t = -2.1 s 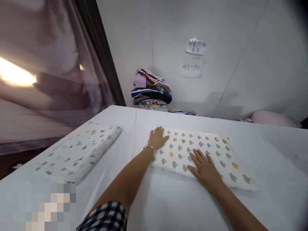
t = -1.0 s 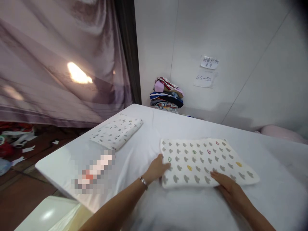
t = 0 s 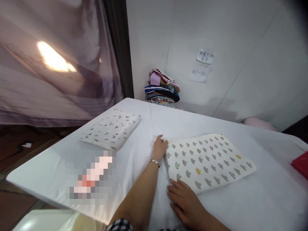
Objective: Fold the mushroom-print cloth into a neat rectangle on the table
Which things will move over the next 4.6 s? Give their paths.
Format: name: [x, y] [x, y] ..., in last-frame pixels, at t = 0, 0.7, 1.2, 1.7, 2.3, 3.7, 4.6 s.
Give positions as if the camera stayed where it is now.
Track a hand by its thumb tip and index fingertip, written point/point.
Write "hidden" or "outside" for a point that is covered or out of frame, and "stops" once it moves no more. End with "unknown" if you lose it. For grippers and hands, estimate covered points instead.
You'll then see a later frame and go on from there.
white mushroom-print cloth: [208, 160] [204, 163] [202, 165] [200, 165] [200, 166] [200, 164] [202, 163]
left hand: [166, 141]/[162, 135] [167, 140]/[167, 138] [168, 141]/[167, 139] [167, 140]/[167, 143] [166, 141]/[167, 137] [166, 141]/[168, 140] [176, 161]/[170, 156]
right hand: [175, 207]/[165, 194] [200, 149]/[195, 146] [204, 137]/[200, 133] [203, 136]/[200, 136] [217, 134]/[214, 132] [197, 144]/[197, 138] [194, 149]/[193, 141]

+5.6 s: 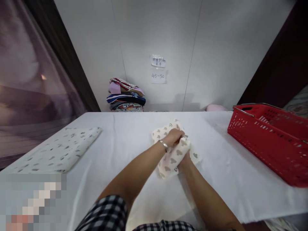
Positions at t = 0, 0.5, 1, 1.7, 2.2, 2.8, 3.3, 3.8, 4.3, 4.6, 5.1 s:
white mushroom-print cloth: [175, 149] [178, 149] [178, 147] [176, 150] [166, 152] [158, 153] [159, 155] [160, 156] [160, 157] [162, 159] [159, 156]
left hand: [184, 135]/[182, 137] [185, 146]/[183, 142] [196, 161]/[191, 147] [174, 177]/[179, 165] [136, 153]/[136, 150] [142, 145]/[138, 140] [142, 160]/[134, 156] [141, 157]/[142, 160] [136, 158]/[139, 161] [137, 162]/[136, 159] [141, 171]/[146, 160]

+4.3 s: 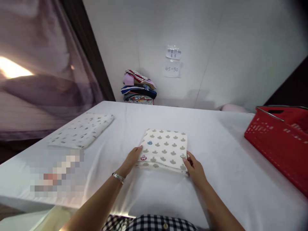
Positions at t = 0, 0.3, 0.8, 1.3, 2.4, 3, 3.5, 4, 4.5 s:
white mushroom-print cloth: [164, 150] [166, 151] [163, 149] [153, 145] [153, 142] [152, 142] [152, 142] [153, 145] [153, 147]
left hand: [141, 147]/[143, 150] [142, 151]/[141, 148] [145, 159]/[150, 150] [140, 148]/[146, 143] [173, 144]/[172, 145] [173, 142]/[171, 144] [174, 142]/[171, 143] [156, 129]/[153, 124] [157, 122]/[153, 125]
right hand: [185, 159]/[186, 152] [184, 161]/[187, 152] [178, 161]/[182, 152] [180, 155]/[180, 150] unknown

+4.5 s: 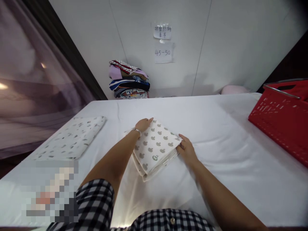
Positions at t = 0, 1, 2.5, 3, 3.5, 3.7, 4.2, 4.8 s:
left hand: [153, 118]/[150, 122] [159, 119]/[155, 117] [164, 146]/[167, 137] [165, 148]/[169, 141] [165, 146]/[170, 141] [165, 147]/[170, 143] [168, 149]/[169, 145] [160, 141]/[160, 133]
right hand: [178, 145]/[177, 147] [179, 144]/[178, 146] [178, 146]/[173, 146] [178, 149]/[173, 148] [174, 151]/[170, 149] [173, 152]/[170, 151] [172, 156]/[168, 155] [172, 159]/[169, 159]

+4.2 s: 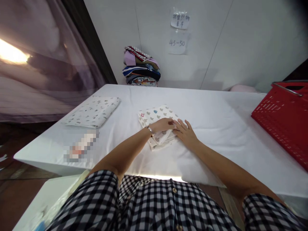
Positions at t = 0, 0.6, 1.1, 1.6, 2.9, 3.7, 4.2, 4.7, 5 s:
left hand: [175, 127]/[176, 125] [168, 122]/[168, 116] [168, 122]/[168, 116] [167, 122]/[168, 116] [164, 111]/[161, 109] [169, 106]/[165, 107] [172, 133]/[174, 127] [170, 142]/[172, 138] [161, 142]/[169, 139]
right hand: [177, 133]/[174, 132] [177, 136]/[174, 137] [177, 141]/[174, 137] [177, 141]/[174, 137] [174, 142]/[174, 143] [175, 142]/[171, 144] [177, 144]/[172, 143] [189, 135]/[185, 130] [189, 136]/[183, 132]

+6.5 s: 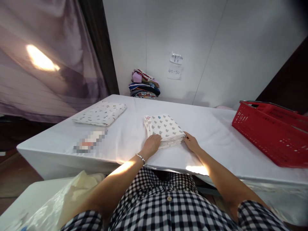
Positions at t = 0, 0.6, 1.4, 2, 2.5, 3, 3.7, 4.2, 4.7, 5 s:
left hand: [160, 141]/[162, 140] [153, 135]/[154, 137] [153, 125]/[150, 128] [148, 125]/[147, 128] [147, 123]/[145, 125] [146, 128]/[145, 132] [153, 143]/[155, 145] [147, 124]/[146, 128] [145, 119]/[143, 123] [145, 120]/[142, 122]
right hand: [185, 138]/[183, 132] [185, 138]/[183, 132] [166, 132]/[165, 127] [159, 130]/[158, 125] [149, 136]/[149, 129] [154, 150]/[152, 139] [154, 148]/[151, 140] [154, 154]/[148, 148] [154, 155]/[147, 147] [153, 156]/[147, 148]

